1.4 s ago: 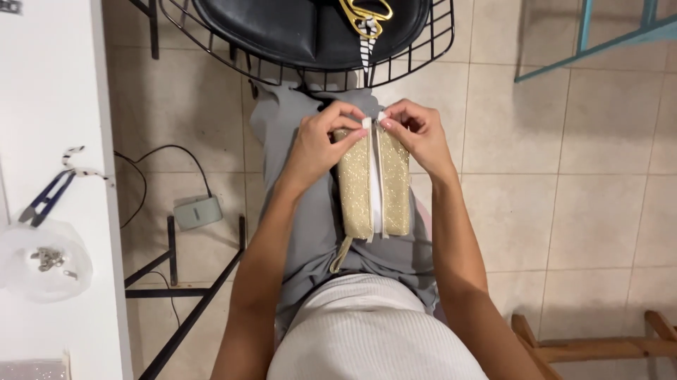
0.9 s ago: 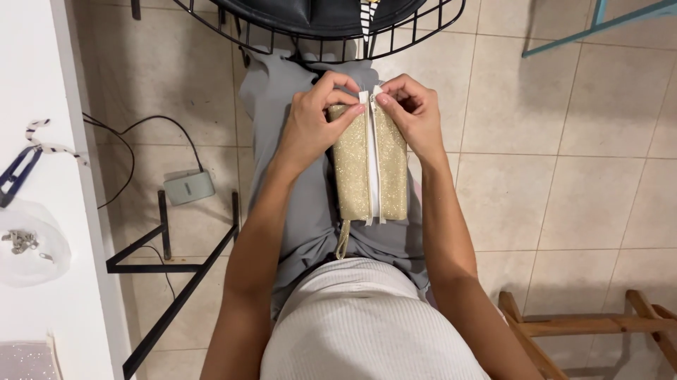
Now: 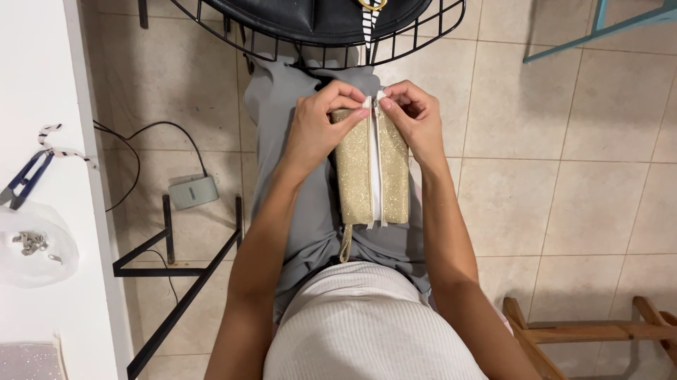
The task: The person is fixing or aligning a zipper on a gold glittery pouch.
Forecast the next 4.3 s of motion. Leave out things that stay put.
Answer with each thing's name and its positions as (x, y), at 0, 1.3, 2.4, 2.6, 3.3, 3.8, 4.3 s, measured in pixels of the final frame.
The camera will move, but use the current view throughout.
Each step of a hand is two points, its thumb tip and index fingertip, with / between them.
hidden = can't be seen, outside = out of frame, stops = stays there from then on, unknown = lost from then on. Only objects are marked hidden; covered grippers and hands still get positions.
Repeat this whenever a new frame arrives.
left hand: (367, 114)/(363, 100) (371, 117)/(375, 116) (370, 116)/(370, 116) (369, 116)/(367, 117) (367, 113)/(369, 114) (363, 118)/(362, 112) (372, 114)/(367, 116)
right hand: (379, 99)/(380, 97) (378, 113)/(380, 112) (372, 111)/(375, 112) (371, 113)/(374, 112) (370, 117)/(378, 97) (372, 116)/(377, 98) (375, 112)/(380, 102)

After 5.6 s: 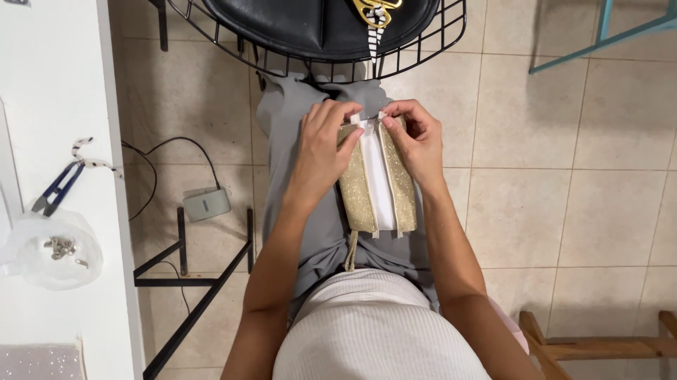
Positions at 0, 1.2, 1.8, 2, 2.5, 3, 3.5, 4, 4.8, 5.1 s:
small metal zipper slider: (379, 117) hidden hidden hidden (380, 118) (381, 125) stops
left hand: (363, 133)/(362, 112) (375, 125)/(378, 134) (376, 120)/(383, 115) (377, 121)/(384, 115) (355, 131)/(351, 127) (371, 135)/(375, 138) (373, 137)/(374, 137) (373, 138)/(373, 141) (375, 134)/(371, 137) (374, 132)/(374, 133)
right hand: (382, 118)/(383, 110) (378, 120)/(378, 117) (377, 126)/(377, 122) (373, 129)/(377, 123) (377, 124)/(379, 120) (380, 130)/(383, 126) stops

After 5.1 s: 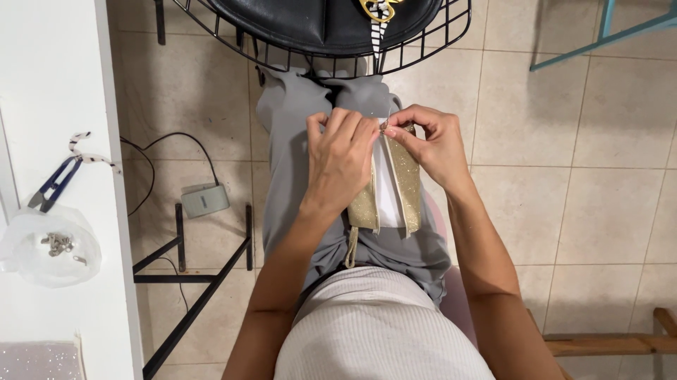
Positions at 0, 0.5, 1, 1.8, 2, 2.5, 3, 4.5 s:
gold glittery zipper pouch: (382, 176) (381, 176) (381, 178) (384, 177) (386, 176) (384, 175) (384, 174) (386, 219)
left hand: (377, 129)/(377, 130) (375, 132)/(376, 131) (374, 132)/(377, 134) (375, 129)/(375, 127) (373, 127)/(377, 127) (366, 127)/(368, 125) (369, 127)/(371, 127) (476, 138)/(472, 143)
right hand: (384, 131)/(386, 127) (385, 127)/(388, 124) (382, 129)/(387, 126) (381, 127)/(385, 126) (380, 128)/(383, 125) (380, 125)/(381, 111) (379, 126)/(390, 124) (424, 234)/(430, 232)

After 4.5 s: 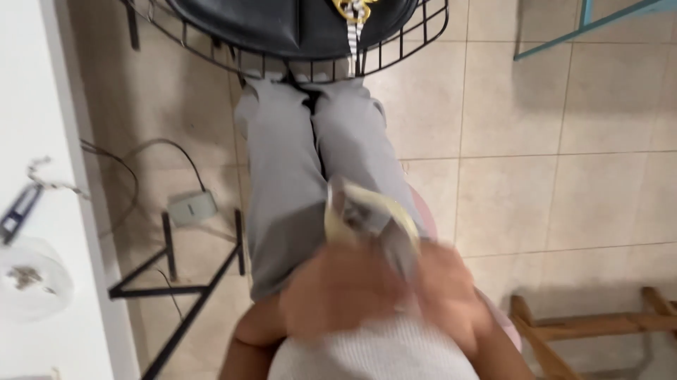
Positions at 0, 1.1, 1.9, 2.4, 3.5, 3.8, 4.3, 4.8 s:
gold glittery zipper pouch: (376, 230) (369, 209) (337, 194) (337, 188) (339, 182) (341, 182) (353, 185) (387, 180)
small metal zipper slider: hidden hidden hidden (291, 187) (416, 188) hidden hidden hidden
left hand: (466, 149)/(463, 154) (332, 236)/(349, 236) (275, 177)/(291, 204) (289, 176)/(286, 202) (283, 173)/(282, 198) (242, 183)/(275, 184) (311, 178)/(306, 176) (385, 150)/(376, 133)
right hand: (413, 246)/(420, 244) (396, 236)/(392, 227) (311, 198)/(309, 196) (297, 188)/(301, 190) (419, 191)/(421, 189) (410, 187)/(412, 183) (415, 214)/(418, 207) (419, 161)/(428, 156)

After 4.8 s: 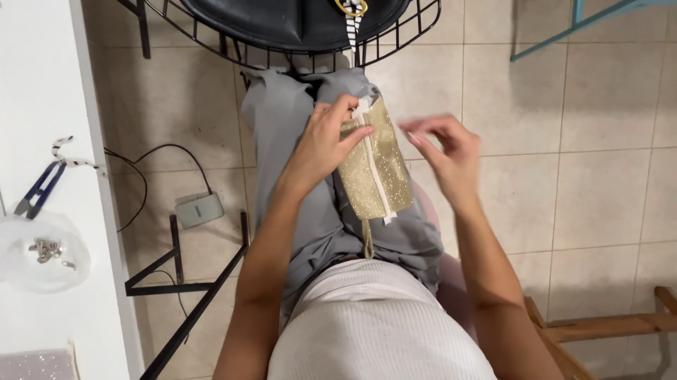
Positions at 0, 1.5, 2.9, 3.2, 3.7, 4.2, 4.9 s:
small metal zipper slider: hidden (385, 89) hidden (332, 102) (342, 99) stops
left hand: (370, 130)/(360, 114) (356, 102)/(355, 96) (344, 126)/(341, 119) (334, 108)/(330, 100) (339, 95)/(342, 89) (343, 92)/(350, 86) (339, 90)/(343, 81)
right hand: (403, 137)/(412, 132) (381, 89)/(391, 90) (366, 112)/(365, 99) (353, 109)/(355, 101) (349, 106)/(351, 102) stops

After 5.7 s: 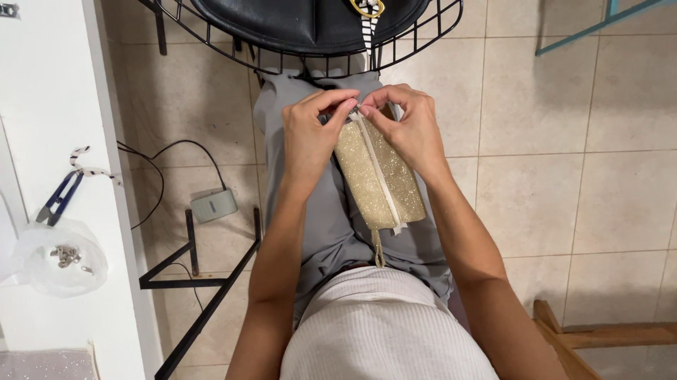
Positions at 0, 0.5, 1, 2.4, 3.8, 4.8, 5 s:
small metal zipper slider: (358, 106) (359, 107) (373, 108) hidden hidden hidden hidden
left hand: (353, 100)/(360, 91) (357, 102)/(359, 93) (366, 122)/(361, 96) (373, 117)/(376, 113) (373, 122)/(375, 123) stops
right hand: (361, 112)/(363, 110) (364, 111)/(365, 109) (372, 108)/(371, 105) (376, 110)/(375, 107) (383, 113)/(383, 114) (380, 116)/(379, 119) (381, 118)/(379, 120)

